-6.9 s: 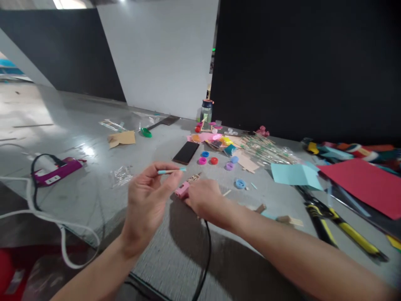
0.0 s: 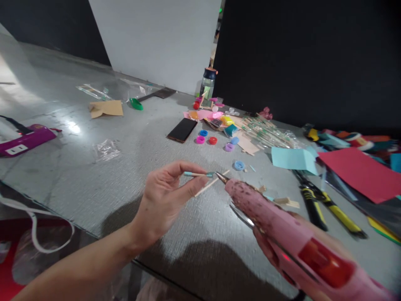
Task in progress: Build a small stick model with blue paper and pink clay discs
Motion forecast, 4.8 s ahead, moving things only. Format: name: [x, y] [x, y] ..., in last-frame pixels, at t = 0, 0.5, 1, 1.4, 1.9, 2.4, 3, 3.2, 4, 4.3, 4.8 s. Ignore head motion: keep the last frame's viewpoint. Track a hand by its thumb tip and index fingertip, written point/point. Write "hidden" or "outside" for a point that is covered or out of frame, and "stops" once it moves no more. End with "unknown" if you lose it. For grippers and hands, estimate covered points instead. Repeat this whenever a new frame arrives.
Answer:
pink hot glue gun: hidden [283, 197] [190, 159] [182, 161] stops
small stick piece with blue paper: [199, 175] [195, 173] [193, 182] [198, 184] [237, 198] [270, 209] [270, 209] [269, 210] [272, 213] [274, 216] [276, 219]
left hand: [210, 177]/[206, 174] [206, 175]/[201, 174] [202, 184]/[200, 180] [208, 186]/[206, 184] [245, 201]/[243, 200] [284, 216]/[277, 215] [278, 214]/[278, 216] [280, 214]/[277, 217] [282, 218]/[279, 218] [284, 224]/[284, 214] [285, 223]/[286, 220]

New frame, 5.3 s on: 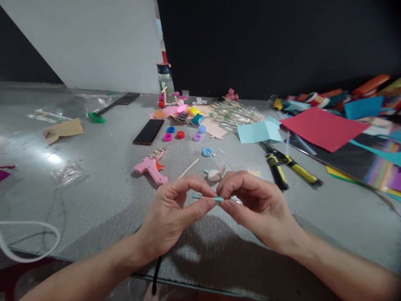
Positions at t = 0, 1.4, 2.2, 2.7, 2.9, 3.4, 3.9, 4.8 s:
small stick piece with blue paper: [209, 197] [214, 196] [217, 194] [216, 195] [216, 193] [218, 182] [217, 189] [234, 177]
left hand: [216, 199]/[216, 199] [211, 199]/[213, 192] [215, 197]/[214, 204] [215, 197]/[213, 204] [214, 195]/[212, 204] [211, 185]/[211, 188] [220, 192]/[218, 197] [236, 179]/[230, 183]
right hand: [218, 201]/[225, 204] [220, 197]/[223, 197] [219, 194]/[227, 193] [219, 195]/[224, 197] [220, 192]/[222, 195] [227, 179]/[231, 195] [220, 195]/[225, 202] [242, 167]/[242, 179]

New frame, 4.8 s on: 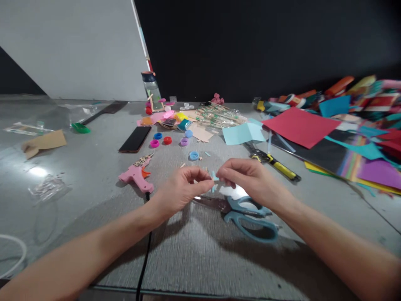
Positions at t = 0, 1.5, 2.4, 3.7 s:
small stick piece with blue paper: [214, 181] [202, 180] [208, 188] [203, 177]
left hand: [215, 182]/[211, 187] [201, 180]/[199, 184] [208, 192]/[207, 198] [204, 180]/[203, 184]
right hand: [219, 171]/[221, 182] [228, 170]/[225, 170] [206, 189]/[211, 188] [222, 169]/[216, 176]

